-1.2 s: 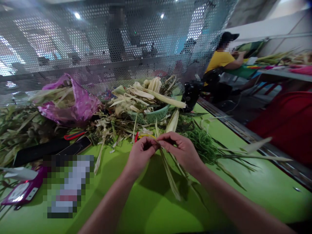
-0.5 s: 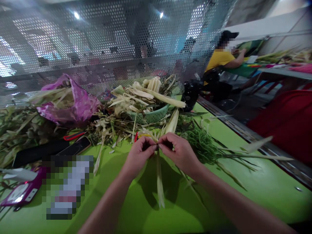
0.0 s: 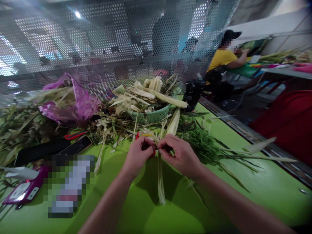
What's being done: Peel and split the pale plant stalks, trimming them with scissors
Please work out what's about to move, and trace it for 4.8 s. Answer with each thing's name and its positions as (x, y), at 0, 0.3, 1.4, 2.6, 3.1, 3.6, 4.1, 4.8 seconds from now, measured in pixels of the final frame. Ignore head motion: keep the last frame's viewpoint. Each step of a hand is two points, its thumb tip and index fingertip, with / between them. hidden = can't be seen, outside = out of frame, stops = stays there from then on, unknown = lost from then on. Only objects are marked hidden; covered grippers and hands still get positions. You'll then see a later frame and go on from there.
pale split plant stalk: (159, 166) (164, 166) (163, 163) (161, 159) (163, 160) (167, 161) (167, 160) (170, 160)
left hand: (156, 147)/(153, 145) (156, 148)/(154, 145) (153, 145)/(158, 145) (153, 142)/(151, 142) (157, 147)/(158, 146) (160, 147)/(160, 147) (159, 145)/(157, 146) (159, 146)/(157, 146)
right hand: (161, 148)/(159, 150) (160, 148)/(157, 146) (159, 144)/(157, 141) (167, 144)/(167, 143) (161, 139)/(162, 142) (161, 141)/(162, 145) (163, 140)/(161, 135) (161, 143)/(159, 137)

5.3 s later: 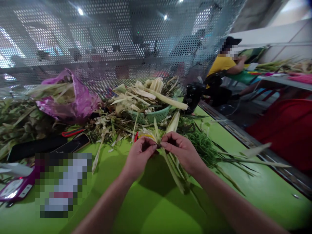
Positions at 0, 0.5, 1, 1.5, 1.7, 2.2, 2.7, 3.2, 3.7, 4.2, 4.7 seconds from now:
pale split plant stalk: (167, 159) (163, 156) (164, 158) (164, 159) (165, 158) (161, 160) (160, 160) (161, 157) (156, 148) (148, 122) (168, 137)
left hand: (158, 145)/(154, 145) (156, 142)/(152, 144) (159, 147)/(157, 146) (158, 146)/(155, 145) (157, 144)/(155, 145) (156, 143)/(154, 145) (154, 142)/(153, 144) (152, 141)/(149, 143) (148, 143)/(154, 137) (140, 134)/(144, 141) (160, 149)/(159, 156)
right hand: (162, 142)/(163, 143) (164, 141)/(167, 142) (161, 143)/(162, 139) (161, 143)/(162, 142) (162, 142)/(163, 141) (159, 144)/(160, 144) (157, 145)/(158, 143) (155, 147)/(158, 145) (156, 149)/(155, 146) (176, 134)/(181, 122) (178, 131)/(176, 130)

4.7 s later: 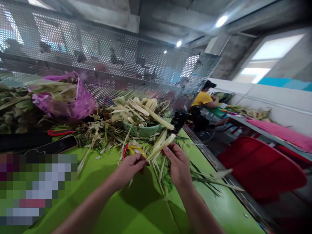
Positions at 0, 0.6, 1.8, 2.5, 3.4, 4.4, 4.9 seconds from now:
pale split plant stalk: (156, 151) (158, 153) (159, 155) (154, 150) (152, 151) (147, 153) (149, 160)
left hand: (147, 160)/(145, 167) (148, 165)/(145, 172) (144, 154)/(144, 161) (149, 163)/(147, 166) (146, 156)/(146, 162) (145, 155)/(146, 161) (148, 158)/(148, 166)
right hand: (165, 147)/(163, 145) (166, 150)/(164, 147) (156, 155)/(156, 155) (159, 151)/(160, 148) (156, 154)/(156, 153) (154, 157)/(154, 153) (154, 157)/(152, 153)

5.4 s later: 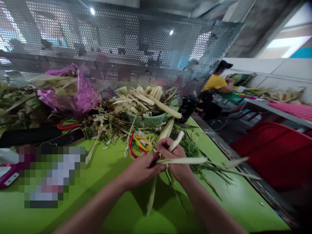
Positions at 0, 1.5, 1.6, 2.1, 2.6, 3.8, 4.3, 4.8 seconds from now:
pale split plant stalk: (165, 160) (141, 141) (141, 141) (140, 139) (144, 140) (146, 142) (155, 147) (144, 153)
left hand: (166, 165)/(166, 167) (146, 141)/(145, 148) (145, 140)/(146, 145) (144, 139)/(146, 139) (149, 144)/(148, 146) (149, 142)/(148, 138) unknown
right hand: (156, 145)/(157, 147) (160, 143)/(159, 144) (160, 145)/(159, 145) (153, 150)/(153, 153) (156, 150)/(151, 141) (154, 151)/(149, 146) (155, 152)/(151, 148) (154, 158)/(147, 154)

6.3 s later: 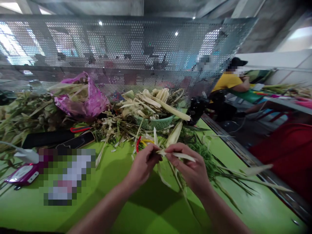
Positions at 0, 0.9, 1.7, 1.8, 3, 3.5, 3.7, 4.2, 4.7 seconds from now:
pale split plant stalk: (162, 153) (159, 155) (155, 152) (155, 152) (155, 145) (157, 150) (159, 150) (158, 145) (163, 148)
left hand: (162, 154)/(162, 155) (155, 149)/(157, 147) (150, 153)/(154, 144) (150, 153)/(155, 145) (154, 145)/(154, 141) (161, 156)/(162, 141) (163, 157)/(163, 142) (158, 151)/(159, 141) (158, 155)/(159, 150)
right hand: (168, 154)/(166, 151) (162, 156)/(162, 153) (162, 156)/(155, 155) (161, 156)/(156, 155) (162, 149)/(160, 152) (161, 152)/(161, 154) (161, 152)/(162, 153) (164, 148)/(162, 149) (172, 144)/(169, 142)

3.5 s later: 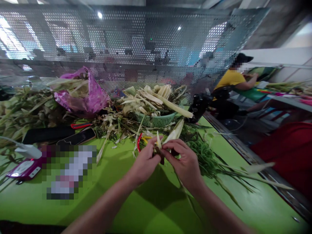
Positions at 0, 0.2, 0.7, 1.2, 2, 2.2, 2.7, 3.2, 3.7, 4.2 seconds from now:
pale split plant stalk: (159, 147) (161, 147) (160, 142) (166, 145) (160, 149) (158, 148) (158, 151) (156, 151) (157, 153) (160, 153)
left hand: (163, 153)/(164, 138) (165, 155)/(165, 139) (160, 148)/(161, 138) (160, 152)/(160, 147) (161, 155)/(159, 148) (157, 154)/(156, 145) (158, 156)/(157, 148) (157, 156)/(157, 150) (159, 159)/(159, 154) (157, 151)/(162, 148)
right hand: (163, 149)/(163, 151) (163, 149)/(164, 150) (166, 145)/(164, 146) (175, 141)/(171, 139) (165, 152)/(163, 152) (165, 154)/(164, 156) (164, 155)/(165, 160) (162, 154)/(161, 154) (161, 155)/(161, 157) (165, 151)/(164, 152)

